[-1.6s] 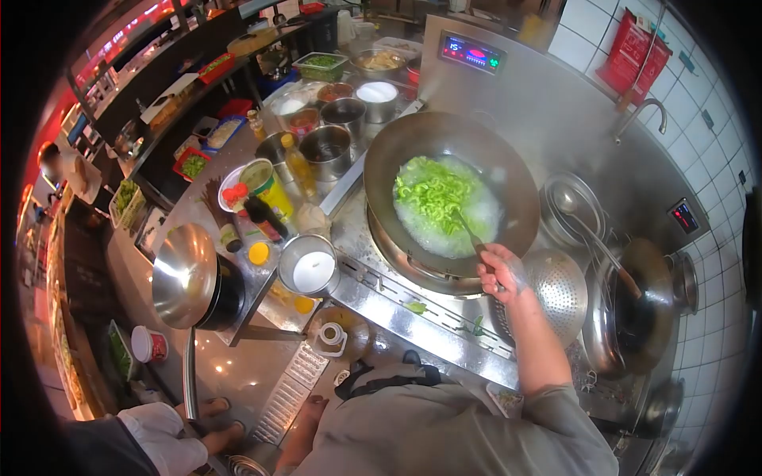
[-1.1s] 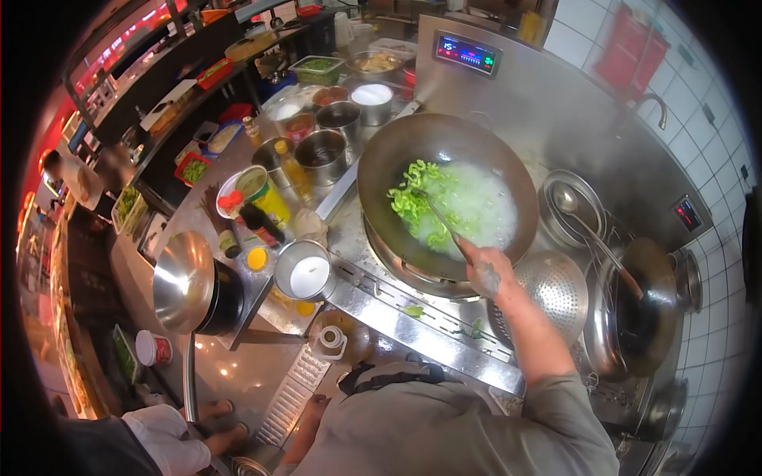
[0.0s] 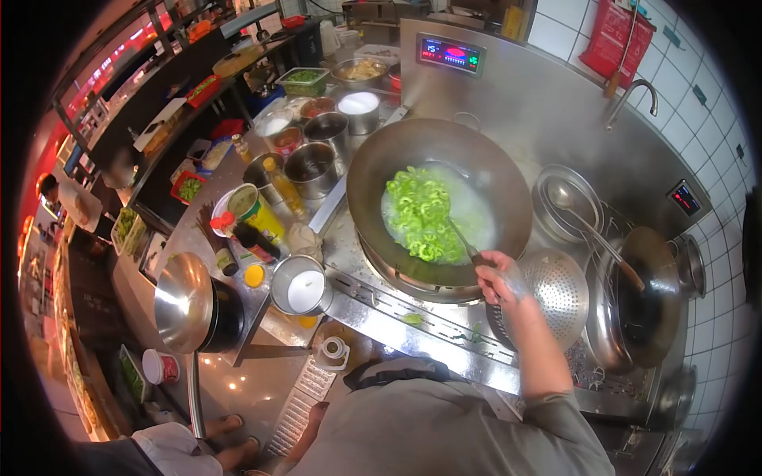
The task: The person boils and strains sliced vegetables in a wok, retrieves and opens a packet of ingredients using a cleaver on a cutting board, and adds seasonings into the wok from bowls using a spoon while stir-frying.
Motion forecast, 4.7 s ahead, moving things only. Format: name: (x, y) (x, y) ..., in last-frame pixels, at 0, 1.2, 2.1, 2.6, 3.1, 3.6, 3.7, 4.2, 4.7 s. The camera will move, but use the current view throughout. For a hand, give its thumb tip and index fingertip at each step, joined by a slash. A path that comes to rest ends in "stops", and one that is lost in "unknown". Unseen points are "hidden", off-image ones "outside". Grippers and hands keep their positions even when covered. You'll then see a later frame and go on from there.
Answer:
large dark wok: (439, 202) (439, 202) (439, 202) (439, 202) (439, 202) (439, 202) (439, 202) (441, 204) (437, 239)
metal spatula with wooden handle: (466, 243) (476, 250) (450, 218) (463, 266) (492, 256) (415, 206) (436, 214) (485, 271) (566, 236)
sliced green vegetables: (423, 214) (429, 215) (431, 216) (424, 212) (433, 213) (451, 215) (447, 215) (452, 217) (451, 234)
left hand: (333, 404)/(329, 402) (333, 408)/(329, 406) (335, 406)/(329, 404) (339, 403)/(332, 401) (347, 366)/(347, 361) (410, 275)/(406, 280) (410, 275)/(407, 281) (417, 280)/(422, 277) (396, 339)/(400, 326)
right hand: (479, 273)/(479, 256) (486, 278)/(490, 262) (476, 269)/(474, 242) (505, 314)/(504, 289) (503, 319)/(510, 297) (438, 252)/(442, 235) (446, 257)/(450, 241) (503, 330)/(513, 310) (565, 278)/(569, 265)

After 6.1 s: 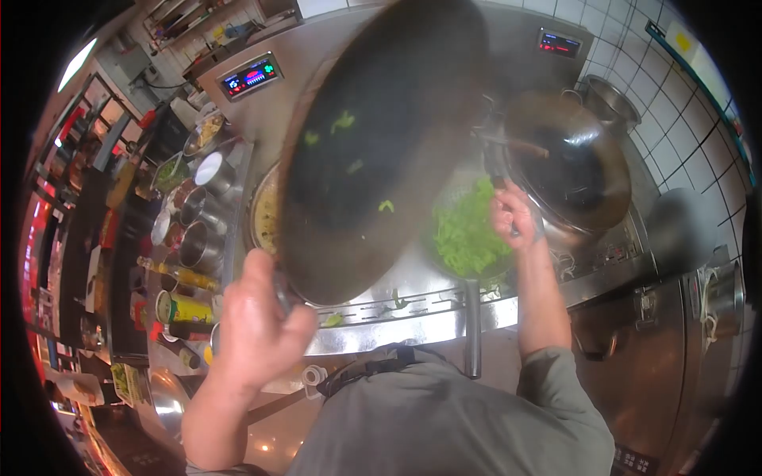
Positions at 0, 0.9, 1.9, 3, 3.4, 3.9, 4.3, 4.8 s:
large dark wok: (379, 149) (281, 246) (296, 218) (294, 209) stops
metal spatula with wooden handle: (495, 161) (298, 239) (425, 226) (400, 272) stops
long steel ladle with wooden handle: (498, 139) (498, 139) (498, 139) (469, 141) (460, 129) (358, 196) (233, 329) (233, 363)
shiny steel pan with long handle: (173, 406) (173, 406) (173, 406) (173, 406) (173, 406) (172, 414) (146, 457) outside
left hand: (294, 302)/(279, 275) (264, 355)/(262, 336) (268, 307)/(275, 296) (348, 443)/(351, 452) (317, 418)/(318, 422) (208, 474)/(210, 457) outside outside
right hand: (499, 195)/(499, 181) (358, 234)/(326, 232) (431, 289)/(442, 258) (484, 161)/(486, 156) (461, 195)/(454, 190) (281, 408)/(268, 379) (221, 452)/(218, 435) (207, 442)/(206, 433)

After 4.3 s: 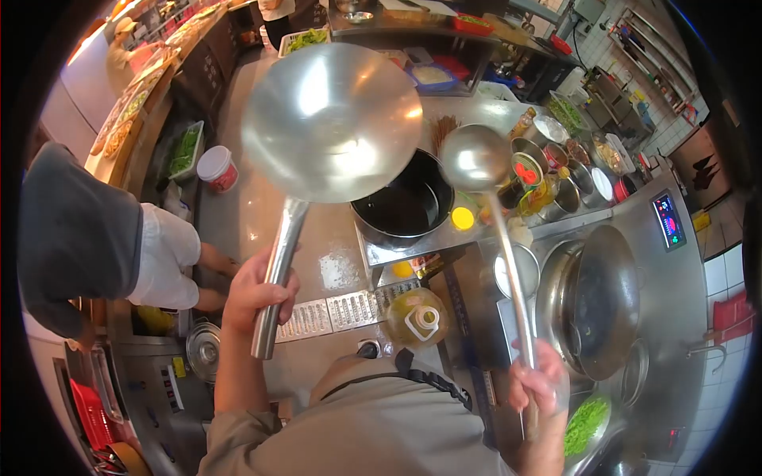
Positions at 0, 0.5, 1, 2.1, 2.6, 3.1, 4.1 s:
long steel ladle with wooden handle: (506, 256) (445, 246) (443, 258) (611, 380) (609, 379) (603, 391) outside
shiny steel pan with long handle: (332, 123) (243, 207) (274, 176) (439, 189) (488, 215) stops
left hand: (282, 293)/(298, 247) (247, 345)/(247, 315) (264, 321)/(268, 288) (340, 268)/(367, 257) (469, 386)/(465, 388) (492, 377)/(492, 379) (486, 412)/(483, 416)
right hand: (523, 370)/(520, 345) (473, 307)/(471, 293) (486, 322)/(479, 306) (600, 430)/(595, 416) (576, 422)/(591, 412) (568, 447)/(585, 433) outside

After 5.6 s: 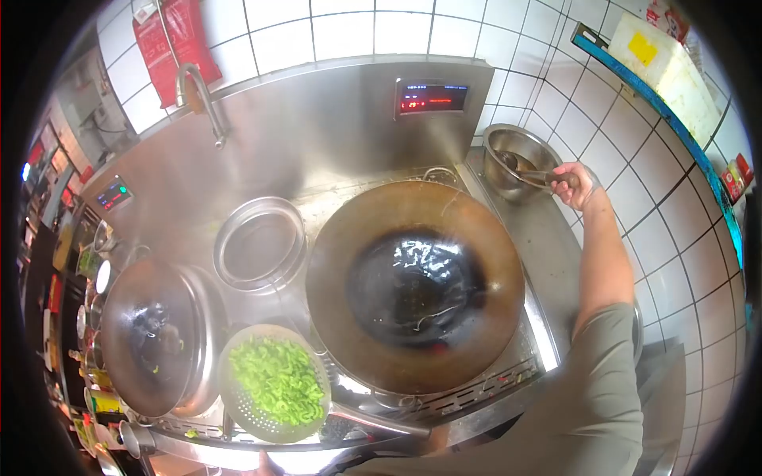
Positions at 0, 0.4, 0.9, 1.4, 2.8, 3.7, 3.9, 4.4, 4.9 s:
long steel ladle with wooden handle: (536, 175) (540, 181) (540, 192) (536, 199) (154, 422) (180, 400) (179, 403) (182, 438) (183, 422)
left hand: (268, 447)/(252, 451) (274, 447)/(254, 446) (275, 452)/(260, 449) (266, 457)/(253, 457) outside outside outside outside outside
right hand: (558, 168)/(557, 177) (571, 188)/(560, 191) (564, 213)/(552, 208) (558, 235)/(544, 228) (200, 453)/(186, 425) (205, 430)/(210, 407) (211, 436)/(215, 416) (200, 449)/(203, 437) (243, 427)/(241, 412)

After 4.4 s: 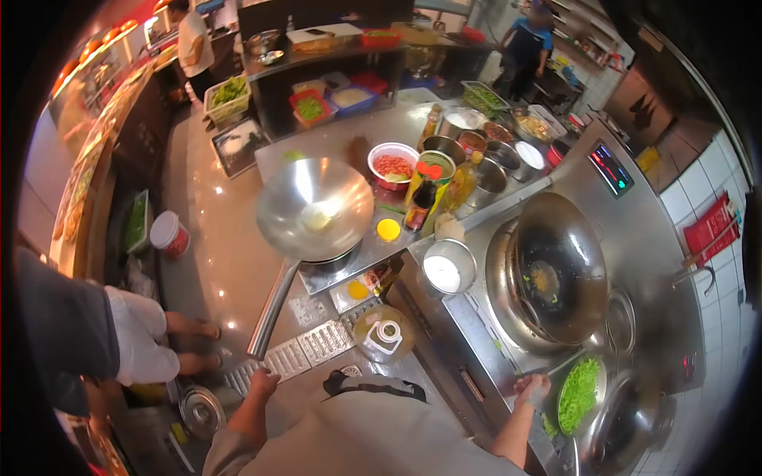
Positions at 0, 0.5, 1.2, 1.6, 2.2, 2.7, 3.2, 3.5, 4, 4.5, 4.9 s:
sliced green vegetables: (577, 395) (577, 395) (577, 395) (577, 395) (597, 311) (549, 273) (549, 273) (549, 273) (549, 273) (549, 273) hidden
perforated steel strainer with handle: (580, 396) (580, 396) (580, 396) (580, 396) (587, 308) (590, 306) (625, 329) (587, 397) (582, 399) hidden hidden
left hand: (278, 377)/(269, 374) (322, 390)/(309, 384) unknown
right hand: (533, 377)/(541, 372) (581, 401)/(591, 395) unknown

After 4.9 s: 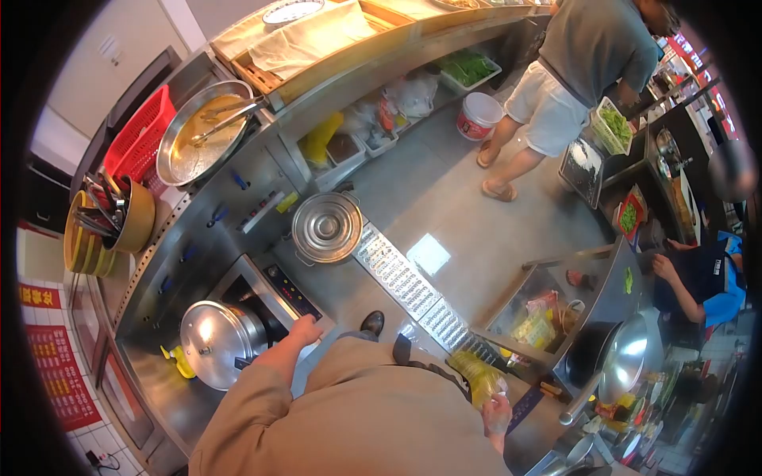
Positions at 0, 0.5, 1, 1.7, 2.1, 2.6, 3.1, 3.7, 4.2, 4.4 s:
small red and orange box: hidden hidden hidden hidden hidden (416, 76) (416, 76) (398, 83) (426, 75) (432, 76)
left hand: (321, 332)/(314, 322) (345, 293)/(336, 286) (408, 182)/(398, 179) (409, 109)/(400, 114) (435, 102)/(425, 104) (447, 112)/(439, 112) (425, 101)/(421, 99) (397, 92)/(388, 88) (419, 82)/(413, 79) (424, 84)/(419, 81)
right hand: (488, 404)/(493, 398) (480, 352)/(481, 349) (529, 272)/(530, 269) (523, 171)/(523, 171) (518, 148)/(517, 149) (516, 164)/(516, 168) (532, 182)/(537, 190) (526, 196)/(527, 202) (506, 167)/(506, 171) (505, 159)/(505, 163)

